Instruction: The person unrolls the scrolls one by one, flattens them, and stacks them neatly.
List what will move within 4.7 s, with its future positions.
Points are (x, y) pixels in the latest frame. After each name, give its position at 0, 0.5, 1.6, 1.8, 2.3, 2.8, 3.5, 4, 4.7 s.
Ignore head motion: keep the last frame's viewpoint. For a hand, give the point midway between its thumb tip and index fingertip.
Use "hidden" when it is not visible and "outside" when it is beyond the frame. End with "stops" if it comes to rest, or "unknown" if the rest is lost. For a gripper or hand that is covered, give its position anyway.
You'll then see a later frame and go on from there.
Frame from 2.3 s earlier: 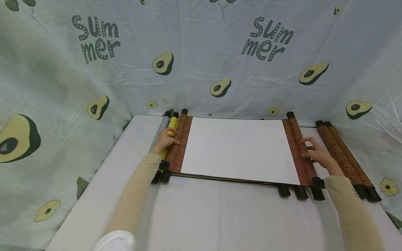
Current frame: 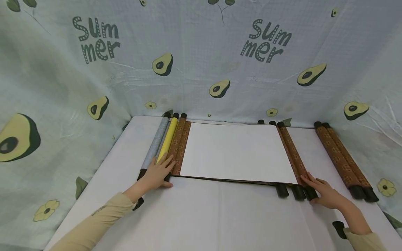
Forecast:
reddish-brown patterned scroll with white paper: (343, 158) (343, 158) (343, 158) (343, 158) (343, 158) (341, 156) (340, 156) (339, 156) (335, 159)
left hand: (172, 174) (171, 172) (184, 173) (190, 177) (200, 189) (202, 198) (199, 199) stops
right hand: (301, 188) (301, 186) (345, 174) (348, 172) (346, 172) (347, 172) (350, 177) (349, 176) (348, 181)

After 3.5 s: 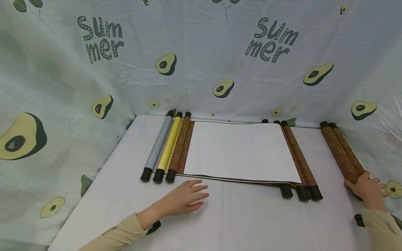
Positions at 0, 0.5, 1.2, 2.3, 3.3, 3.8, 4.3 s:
reddish-brown patterned scroll with white paper: (347, 157) (345, 157) (341, 160) (307, 148) (253, 154) (238, 163) (235, 167)
right hand: (356, 179) (356, 178) (354, 183) (321, 173) (272, 174) (257, 181) (253, 185)

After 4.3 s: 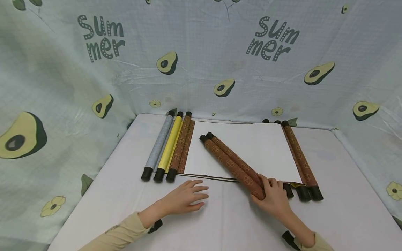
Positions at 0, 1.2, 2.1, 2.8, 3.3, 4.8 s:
reddish-brown patterned scroll with white paper: (235, 167) (237, 171) (237, 171) (237, 171) (236, 174) (231, 159)
left hand: (203, 200) (214, 179) (208, 162) (212, 162) (212, 162) (222, 149)
right hand: (253, 185) (250, 175) (245, 153) (240, 154) (237, 160) (232, 150)

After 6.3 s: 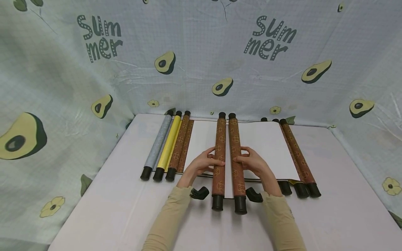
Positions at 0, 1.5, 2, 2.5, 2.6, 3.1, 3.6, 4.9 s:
right hand: (234, 152) (233, 159) (236, 158) (238, 159) (237, 160) (239, 160) (241, 161) (249, 160)

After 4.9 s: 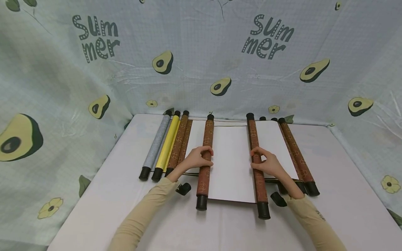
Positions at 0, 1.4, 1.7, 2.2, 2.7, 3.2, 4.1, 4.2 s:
left hand: (210, 160) (207, 157) (206, 156) (204, 155) (202, 154) (202, 153) (197, 150) (198, 150)
right hand: (248, 159) (254, 159) (255, 160) (258, 159) (259, 158) (259, 159) (265, 155) (265, 155)

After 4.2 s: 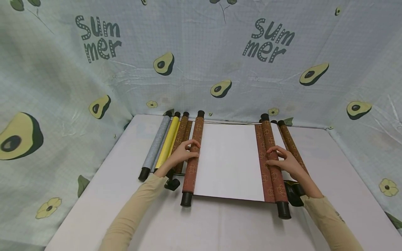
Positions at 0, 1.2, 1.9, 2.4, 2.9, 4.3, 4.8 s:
right hand: (264, 157) (270, 158) (273, 159) (275, 159) (277, 159) (280, 161) (285, 162)

